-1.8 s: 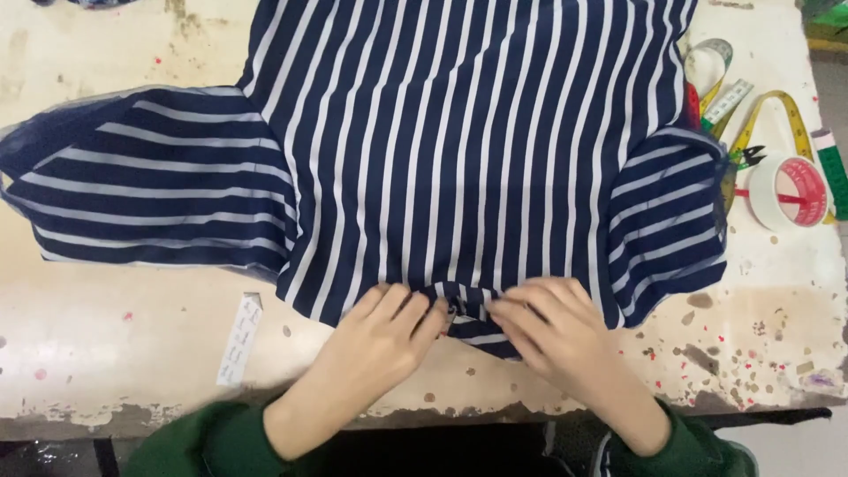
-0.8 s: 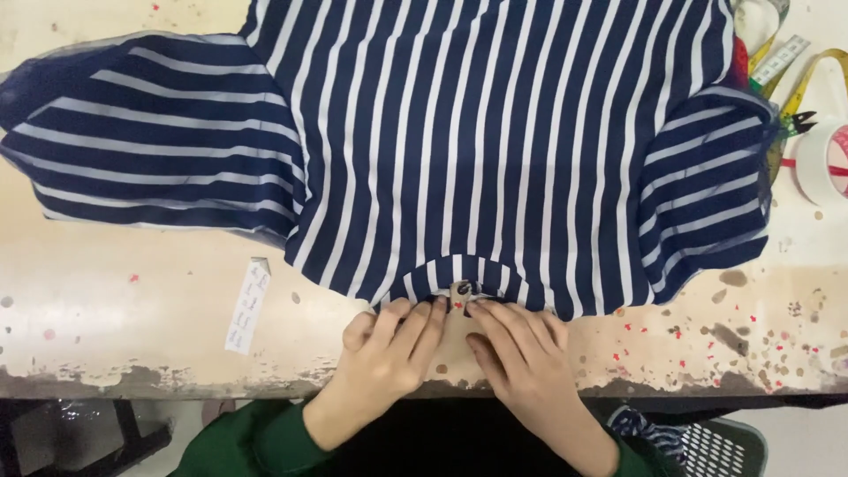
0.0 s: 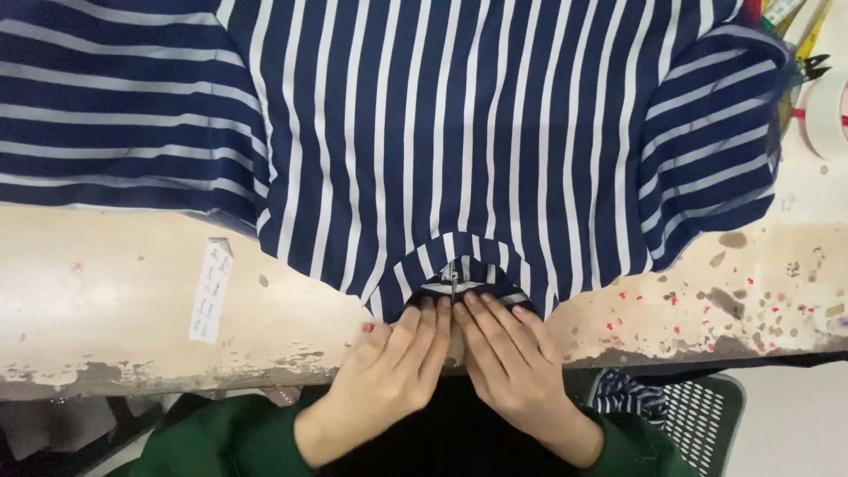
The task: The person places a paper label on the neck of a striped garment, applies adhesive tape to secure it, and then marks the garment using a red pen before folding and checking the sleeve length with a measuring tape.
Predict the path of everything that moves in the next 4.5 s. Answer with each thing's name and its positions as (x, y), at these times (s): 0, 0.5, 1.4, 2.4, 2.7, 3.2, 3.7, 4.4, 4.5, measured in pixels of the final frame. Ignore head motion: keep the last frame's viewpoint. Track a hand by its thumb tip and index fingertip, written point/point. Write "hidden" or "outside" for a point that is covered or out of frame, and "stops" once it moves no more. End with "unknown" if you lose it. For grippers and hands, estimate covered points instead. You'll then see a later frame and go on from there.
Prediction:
navy and white striped garment: (453, 133) (446, 136) (444, 145) (442, 144) (436, 146) (442, 138) (439, 141) (444, 140) (446, 142)
left hand: (436, 337)/(444, 306) (443, 358)/(449, 307) (450, 354)/(447, 318) (458, 360)/(445, 335) (446, 355)/(439, 318) (446, 349)/(444, 309) (445, 352)/(441, 313) (419, 284)/(429, 310) (418, 282)/(434, 286)
right hand: (472, 334)/(459, 306) (451, 307)/(454, 285) (448, 284)/(446, 290) (438, 302)/(450, 300) (434, 293)/(446, 308) (448, 291)/(438, 283) (447, 294)/(434, 289) (477, 290)/(480, 286) (482, 297)/(474, 286)

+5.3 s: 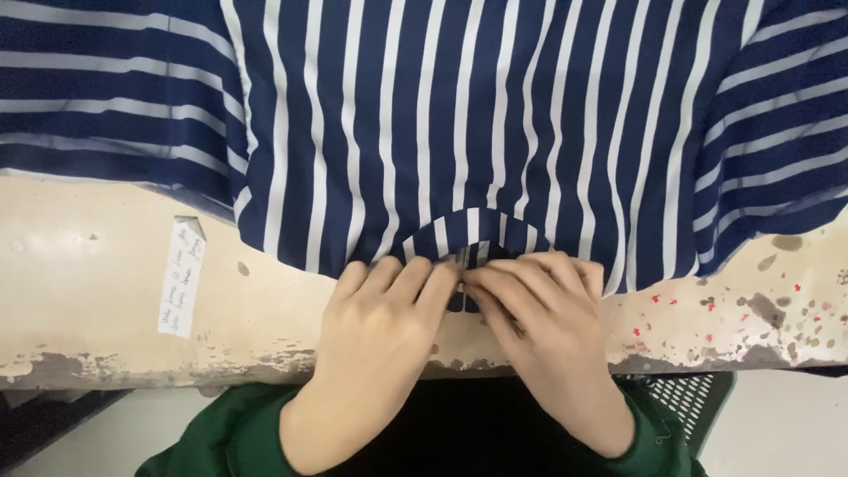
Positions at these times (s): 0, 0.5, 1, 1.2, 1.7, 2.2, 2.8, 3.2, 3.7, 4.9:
navy and white striped garment: (472, 117) (472, 114) (470, 111) (470, 113) (465, 111) (465, 117) (475, 101) (476, 102) (496, 92) (491, 93)
left hand: (444, 267)/(440, 282) (429, 294)/(429, 309) (434, 293)/(435, 288) (439, 289)/(433, 298) (425, 296)/(420, 302) (424, 298)/(424, 303) (416, 289)/(439, 287) (455, 305)/(453, 284) (427, 272)/(477, 238) (445, 325)/(443, 314)
right hand: (471, 288)/(472, 274) (453, 288)/(454, 282) (466, 289)/(463, 278) (464, 283)/(463, 279) (453, 285)/(450, 282) (452, 297)/(450, 285) (467, 273)/(463, 272) (499, 296)/(491, 280) (544, 298)/(551, 277) (466, 286)/(462, 281)

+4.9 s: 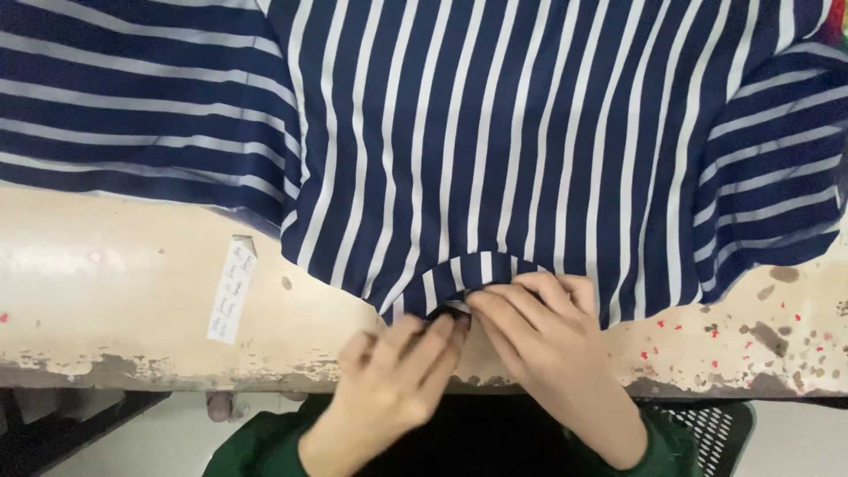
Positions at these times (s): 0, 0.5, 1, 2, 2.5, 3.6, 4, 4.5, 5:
navy and white striped garment: (501, 139) (497, 143) (496, 146) (494, 152) (492, 154) (485, 155) (486, 157) (494, 160) (486, 158)
left hand: (458, 341)/(457, 331) (445, 350)/(444, 367) (451, 364)/(453, 365) (463, 362)/(465, 343) (457, 355)/(454, 348) (471, 376)/(471, 337) (473, 373)/(468, 345) stops
right hand: (478, 306)/(474, 301) (469, 300)/(473, 307) (466, 310)/(470, 311) (486, 344)/(486, 319) (498, 344)/(490, 331) (471, 313)/(466, 300) (467, 316)/(470, 314) (475, 303)/(482, 311) (485, 308)/(476, 305)

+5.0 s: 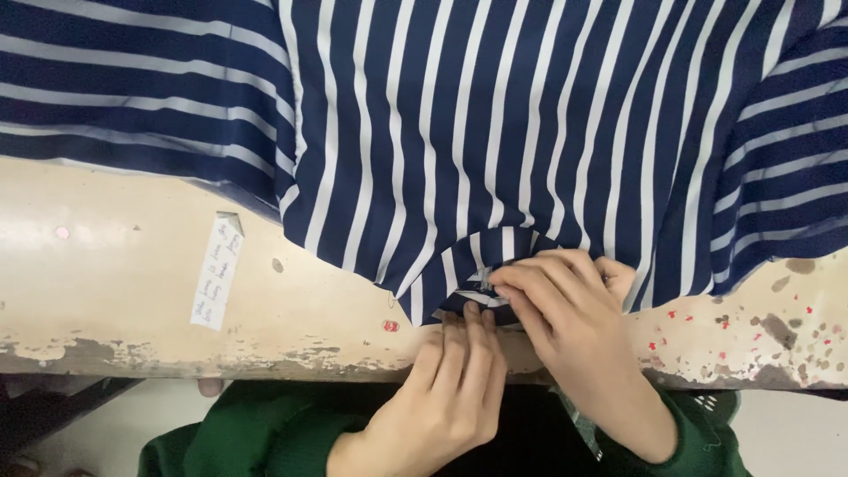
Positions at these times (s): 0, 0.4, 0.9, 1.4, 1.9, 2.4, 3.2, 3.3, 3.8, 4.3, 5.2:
navy and white striped garment: (506, 122) (506, 126) (506, 125) (496, 110) (503, 109) (549, 131) stops
white tape roll with red core: hidden hidden hidden outside outside outside (520, 145) (515, 170) (524, 176) (440, 127) (458, 127)
piece of white tape: hidden hidden hidden hidden hidden hidden (604, 251) (625, 263) outside (491, 360) (506, 347)
left hand: (491, 354)/(484, 323) (491, 354)/(484, 326) (487, 345)/(482, 321) (489, 359)/(482, 336) (475, 401)/(482, 396) (577, 225)/(623, 136) (518, 189)/(577, 150) (540, 199)/(558, 195) (591, 226)/(642, 228) (472, 337)/(542, 222) (476, 218)/(484, 155)
right hand: (504, 284)/(494, 281) (492, 285)/(492, 290) (501, 290)/(490, 285) (715, 200)/(695, 199) outside outside (607, 247)/(598, 244) (630, 264)/(612, 257) outside (489, 326)/(485, 315) (529, 310)/(528, 274)

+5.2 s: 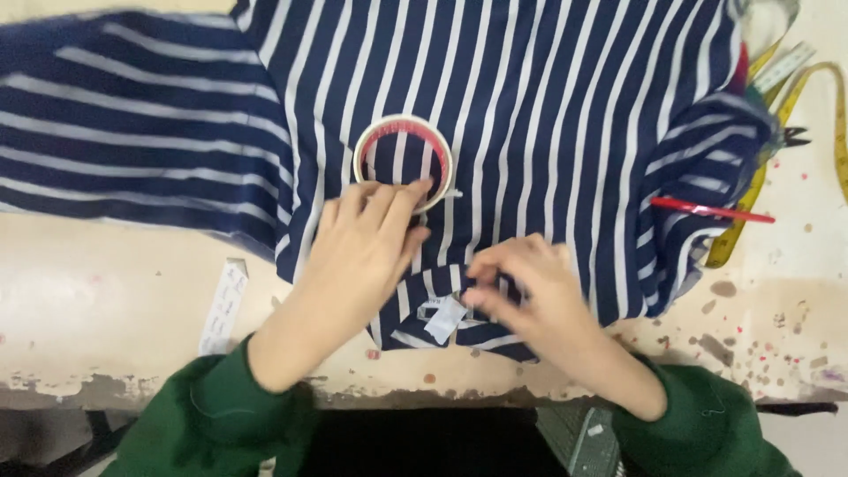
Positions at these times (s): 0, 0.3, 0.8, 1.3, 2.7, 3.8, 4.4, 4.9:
white tape roll with red core: (403, 163) (448, 185) (451, 181) (423, 188) (800, 302) (783, 338) stops
red pen: (716, 211) (716, 211) (716, 211) (716, 211) (716, 211) (700, 240) (612, 276) (559, 300)
red pen cap: (666, 203) (666, 203) (666, 203) (666, 203) (666, 203) (655, 235) (517, 239) (478, 295)
piece of white tape: hidden hidden hidden (508, 242) hidden (518, 251) (498, 268) (498, 268)
left hand: (423, 231)/(425, 183) (450, 228)/(459, 212) (459, 234)/(472, 204) (466, 224)/(461, 227) (499, 337)/(503, 258) (511, 377)/(506, 281) (488, 310)/(476, 207) (481, 307)/(472, 287)
right hand: (468, 301)/(470, 277) (486, 204)/(493, 172) (502, 208)/(506, 197) (478, 243)/(546, 139) (727, 286)/(789, 265) (670, 246)/(671, 227) (574, 236)/(545, 225) (560, 269)/(505, 257)

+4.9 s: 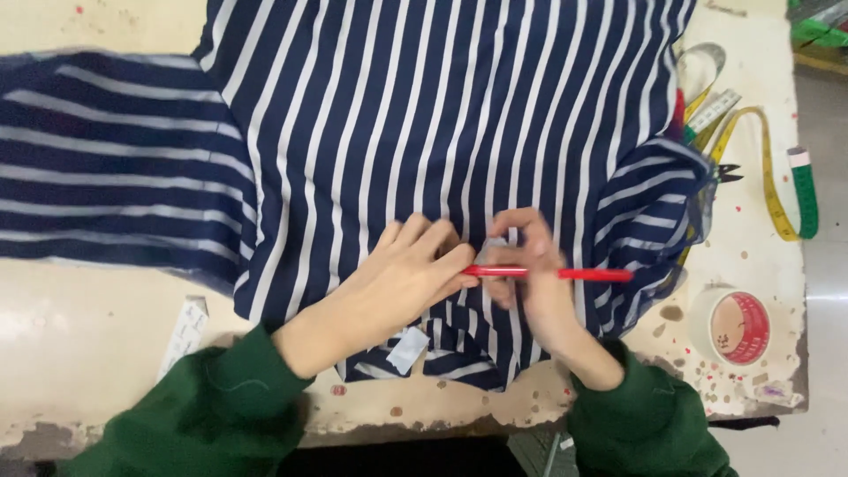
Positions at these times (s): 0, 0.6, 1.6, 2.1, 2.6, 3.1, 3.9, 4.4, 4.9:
red pen: (543, 273) (535, 190) (566, 218) (564, 219) (564, 218) (568, 217) (570, 193) (571, 203) (574, 202)
red pen cap: (470, 270) (452, 234) (450, 230) (449, 230) stops
left hand: (475, 276)/(466, 261) (470, 321)/(494, 268) (470, 285)/(483, 259) (470, 285)/(483, 259) (470, 280)/(481, 259) (470, 284)/(482, 260) (468, 303)/(486, 250) stops
right hand: (545, 238)/(495, 234) (500, 134)/(487, 128) (482, 221)/(506, 242) (483, 219)/(505, 242) (489, 213)/(508, 238) (491, 210)/(508, 235) (488, 195)/(507, 225) (497, 201)/(519, 228) (499, 199)/(516, 226)

